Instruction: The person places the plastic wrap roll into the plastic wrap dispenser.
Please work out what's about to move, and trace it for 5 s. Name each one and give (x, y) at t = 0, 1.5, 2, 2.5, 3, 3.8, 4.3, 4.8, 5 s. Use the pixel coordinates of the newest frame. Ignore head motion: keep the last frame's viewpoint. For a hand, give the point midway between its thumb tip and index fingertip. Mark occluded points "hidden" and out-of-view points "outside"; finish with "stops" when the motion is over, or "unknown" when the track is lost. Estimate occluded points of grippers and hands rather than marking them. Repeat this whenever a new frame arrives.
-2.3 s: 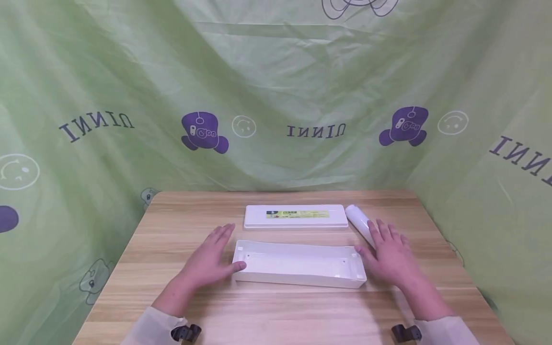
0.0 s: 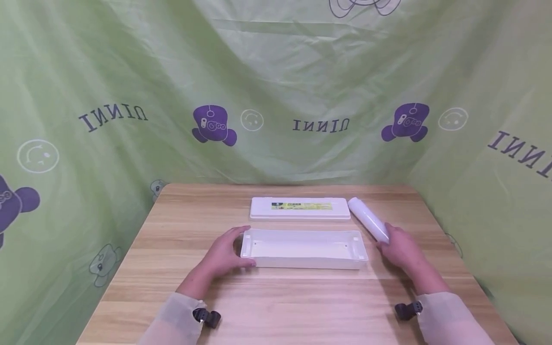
white plastic wrap roll: (383, 237) (380, 228) (377, 227) (373, 227) (367, 227) (357, 226) (352, 228) (346, 228) (344, 229)
right hand: (385, 234) (378, 224) (374, 222) (369, 222) (362, 223) (349, 224) (344, 225) (338, 226) (335, 226)

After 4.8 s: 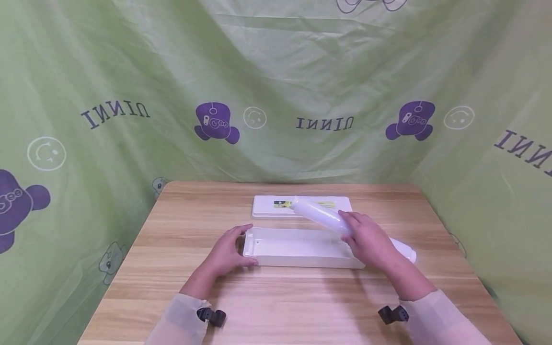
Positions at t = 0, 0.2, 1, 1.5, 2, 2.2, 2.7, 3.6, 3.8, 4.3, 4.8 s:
white plastic wrap roll: (350, 228) (347, 228) (336, 231) (329, 233) (324, 233) (322, 234) (317, 237) (309, 240) stops
right hand: (342, 225) (339, 225) (327, 229) (320, 231) (314, 233) (312, 234) (307, 237) (300, 242) stops

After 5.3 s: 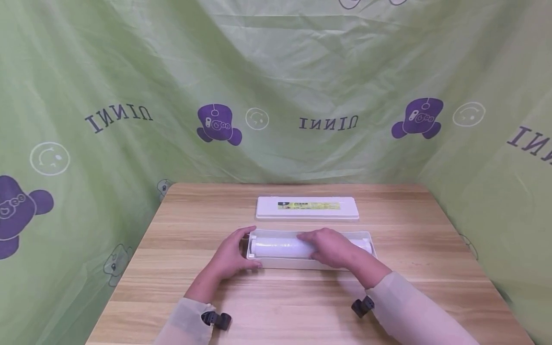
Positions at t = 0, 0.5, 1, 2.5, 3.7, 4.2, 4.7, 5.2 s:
right hand: (304, 248) (305, 246) (309, 242) (327, 246) (344, 248) (351, 247) (357, 247) (361, 247)

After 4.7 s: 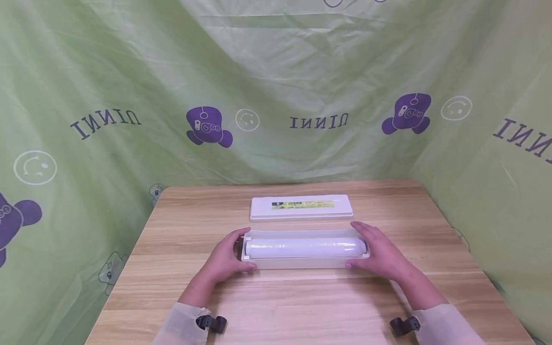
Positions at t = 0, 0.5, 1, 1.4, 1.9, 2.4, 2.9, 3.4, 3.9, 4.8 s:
left hand: (253, 249) (253, 249) (253, 249) (253, 249) (254, 248) (252, 249) (252, 242) (251, 234) (249, 224) (248, 213)

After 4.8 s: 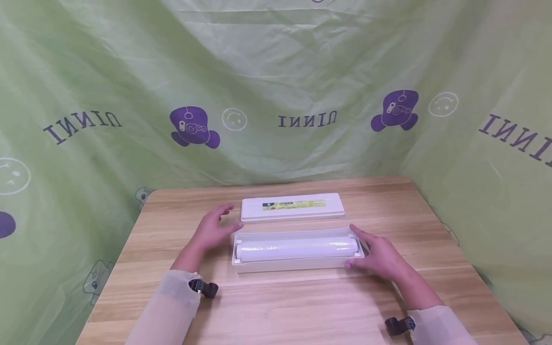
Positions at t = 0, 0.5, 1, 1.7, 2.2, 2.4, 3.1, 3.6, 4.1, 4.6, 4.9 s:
left hand: (238, 215) (237, 211) (242, 209) (247, 209) (252, 211) (252, 211) (251, 212) (251, 213) (247, 214) stops
right hand: (350, 245) (351, 245) (351, 245) (351, 245) (350, 245) (351, 245) (350, 246) (351, 246) (350, 245) (350, 238) (349, 223)

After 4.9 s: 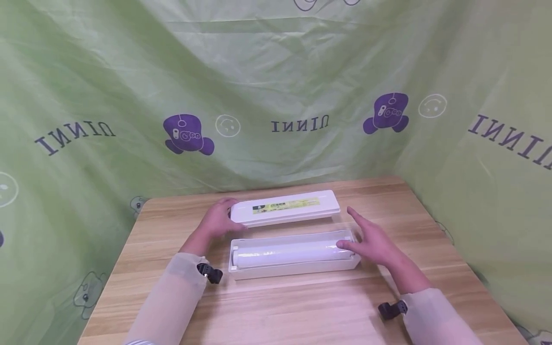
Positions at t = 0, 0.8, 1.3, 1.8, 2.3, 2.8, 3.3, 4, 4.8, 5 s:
white dispenser lid with label: (285, 208) (293, 212) (294, 217) (293, 221) (293, 227) (293, 231) (293, 239) (295, 245) stops
left hand: (241, 216) (244, 217) (244, 220) (241, 227) (240, 232) (239, 238) (239, 246) (241, 252) stops
right hand: (344, 225) (340, 211) (339, 214) (338, 217) (340, 223) (340, 228) (342, 235) (344, 241) stops

